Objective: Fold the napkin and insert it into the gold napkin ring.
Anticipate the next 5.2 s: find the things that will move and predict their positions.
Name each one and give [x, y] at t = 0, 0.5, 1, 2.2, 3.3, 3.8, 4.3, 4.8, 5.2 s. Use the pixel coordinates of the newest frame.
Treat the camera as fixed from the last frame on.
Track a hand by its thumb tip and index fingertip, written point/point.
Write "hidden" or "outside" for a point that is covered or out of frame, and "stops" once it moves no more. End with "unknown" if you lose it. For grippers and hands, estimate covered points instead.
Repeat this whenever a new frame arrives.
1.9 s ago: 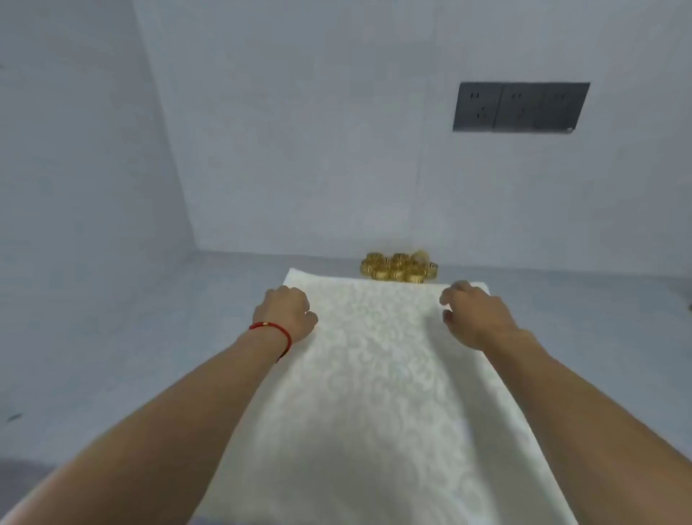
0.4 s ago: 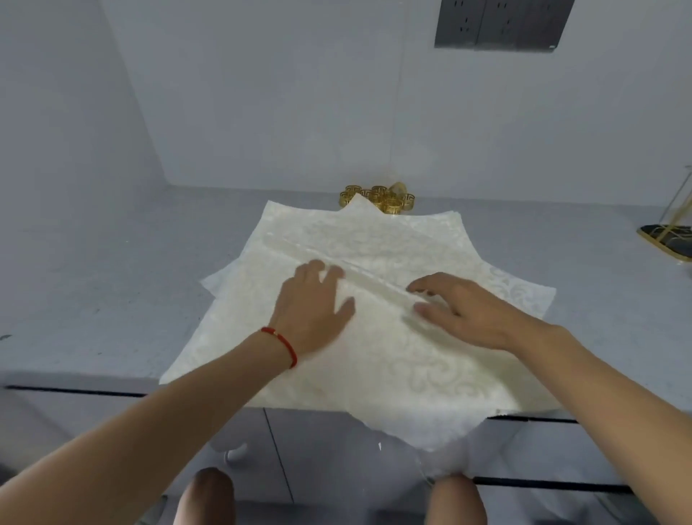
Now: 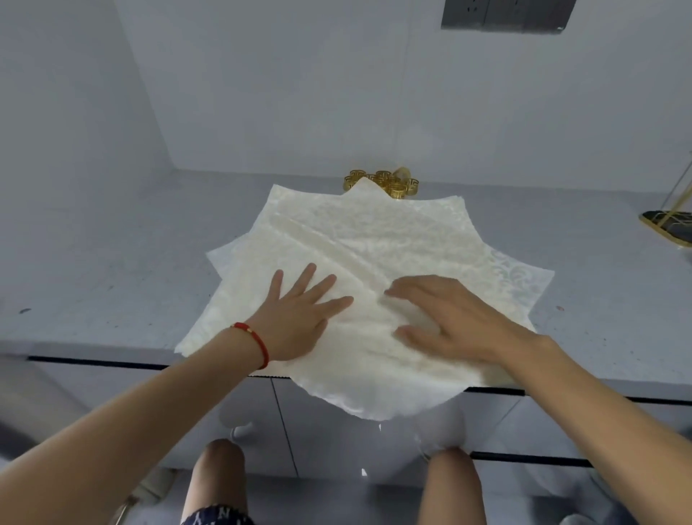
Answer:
cream damask napkin: [373, 294] [365, 303] [358, 299] [349, 271] [352, 279] stops
left hand: [321, 314]/[349, 294] [336, 407]/[351, 350] [311, 305]/[329, 310] [315, 214]/[312, 217] [334, 216]/[342, 211] [338, 187]/[339, 196] [345, 202]/[339, 204] [331, 210]/[335, 217] [332, 206]/[333, 212]
right hand: [398, 327]/[387, 288] [388, 360]/[384, 356] [383, 412]/[374, 314] [380, 214]/[382, 216] [362, 198]/[361, 196] [361, 206]/[356, 209] [353, 209]/[354, 207] [365, 211]/[357, 215] [362, 211]/[362, 212]

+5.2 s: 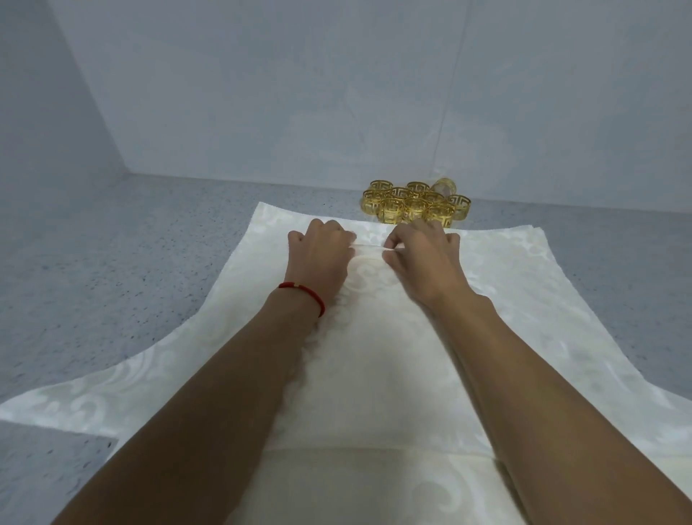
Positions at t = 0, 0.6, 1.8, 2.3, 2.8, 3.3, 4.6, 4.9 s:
cream damask napkin: [370, 363] [368, 357] [372, 355] [372, 354] [373, 361] [380, 367] [380, 384] [381, 398]
left hand: [345, 242]/[346, 250] [336, 248]/[341, 251] [320, 273]/[336, 276] [334, 281]/[329, 296] [319, 284]/[337, 291] [302, 303]/[324, 301] [307, 338]/[307, 343] [290, 364]/[304, 374]
right hand: [392, 251]/[391, 252] [395, 254]/[388, 260] [415, 284]/[409, 279] [412, 278]/[407, 276] [424, 297]/[410, 296] [433, 318]/[425, 319] [455, 349]/[446, 347] [465, 383]/[449, 376]

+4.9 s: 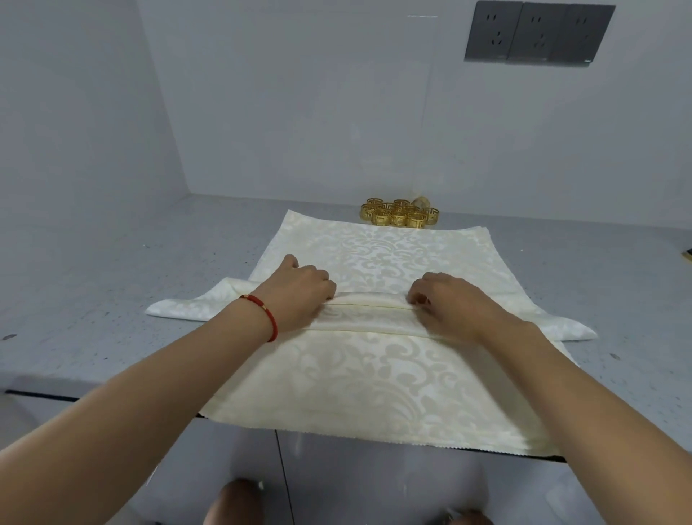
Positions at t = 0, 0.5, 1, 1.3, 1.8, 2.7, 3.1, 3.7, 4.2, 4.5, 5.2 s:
cream damask napkin: [370, 312] [374, 314] [369, 319] [368, 322] [360, 330] [372, 332] [355, 343] [402, 337] [392, 336] [391, 335] [374, 336]
left hand: [314, 290]/[322, 297] [296, 301]/[319, 302] [308, 315]/[322, 316] [290, 320]/[317, 318] [298, 349]/[323, 327] [309, 329]/[310, 318] [325, 328]/[331, 329] [359, 329]/[344, 331] [368, 328]/[339, 319] [367, 329]/[342, 322] [370, 330]/[347, 329]
right hand: [420, 301]/[412, 300] [428, 303]/[428, 304] [418, 312]/[415, 306] [422, 326]/[419, 324] [395, 302]/[414, 323] [324, 323]/[342, 289] [330, 317]/[346, 295] [419, 309]/[426, 327] [414, 313]/[411, 305] [420, 322]/[400, 327] [381, 330]/[392, 323]

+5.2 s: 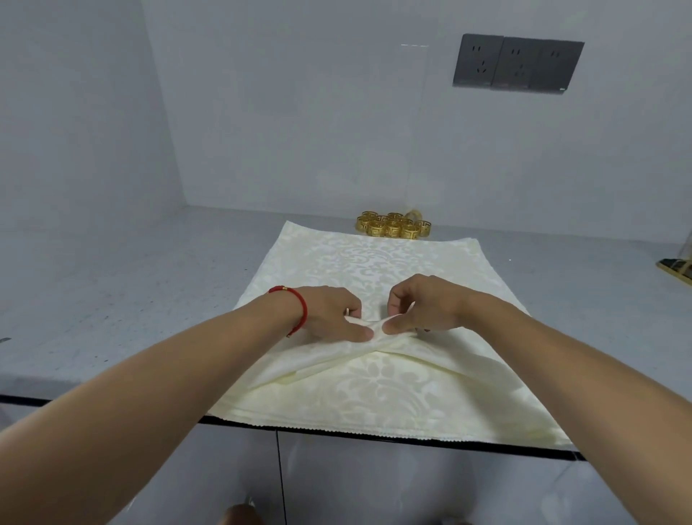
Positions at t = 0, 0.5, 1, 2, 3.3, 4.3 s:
cream damask napkin: [378, 336] [373, 331] [380, 324] [356, 258] [363, 244] [364, 257]
gold napkin ring: [410, 231] [410, 231] [410, 231] [410, 231] [414, 245] [385, 256]
left hand: [375, 329]/[351, 329] [369, 319]/[352, 315] [378, 325]/[369, 321] [315, 266]/[317, 259] [325, 256]/[319, 256] [348, 272]/[348, 266]
right hand: [385, 330]/[395, 323] [385, 330]/[382, 321] [381, 329]/[365, 310] [418, 259]/[414, 264] [417, 246]/[413, 237] [381, 265]/[392, 251]

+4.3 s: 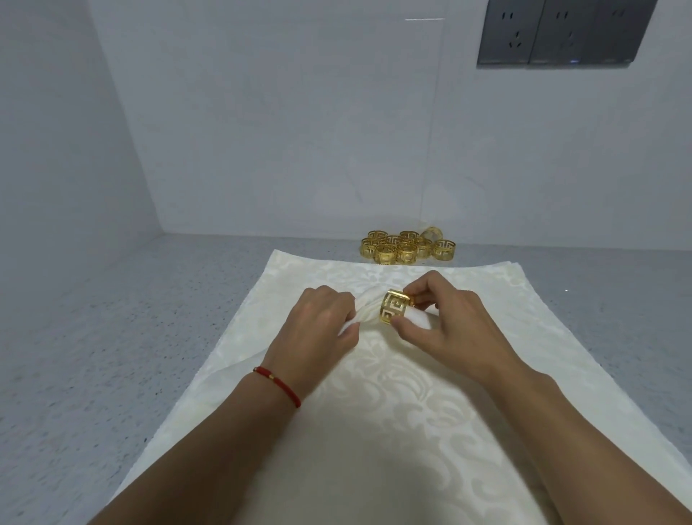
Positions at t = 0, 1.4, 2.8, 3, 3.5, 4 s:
cream damask napkin: [365, 310] [377, 318] [365, 340] stops
gold napkin ring: [395, 307] [379, 313] [372, 337] [375, 340] stops
left hand: [345, 329]/[343, 323] [349, 320]/[352, 322] [338, 344]/[338, 308] [335, 348]/[337, 316] [338, 326]/[343, 322] [340, 329]/[312, 342]
right hand: [390, 322]/[404, 299] [394, 296]/[391, 307] [398, 312]/[417, 335] [399, 317]/[421, 340] [374, 352]/[369, 322] [406, 327]/[432, 349]

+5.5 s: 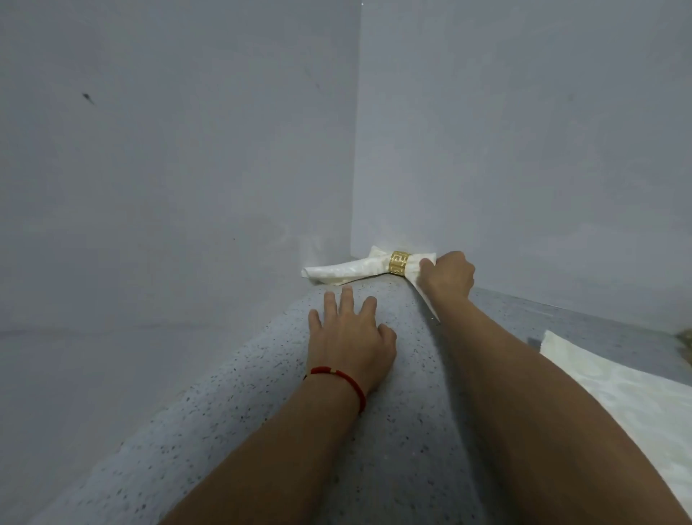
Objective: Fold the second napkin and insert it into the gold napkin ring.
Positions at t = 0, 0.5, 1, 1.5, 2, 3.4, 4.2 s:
cream damask napkin: [643, 411] [643, 411] [643, 411] [643, 411] [643, 411] outside hidden
left hand: [380, 321]/[371, 294] [374, 328]/[357, 317] outside outside outside unknown
right hand: [430, 263]/[439, 269] [517, 313]/[510, 317] outside unknown

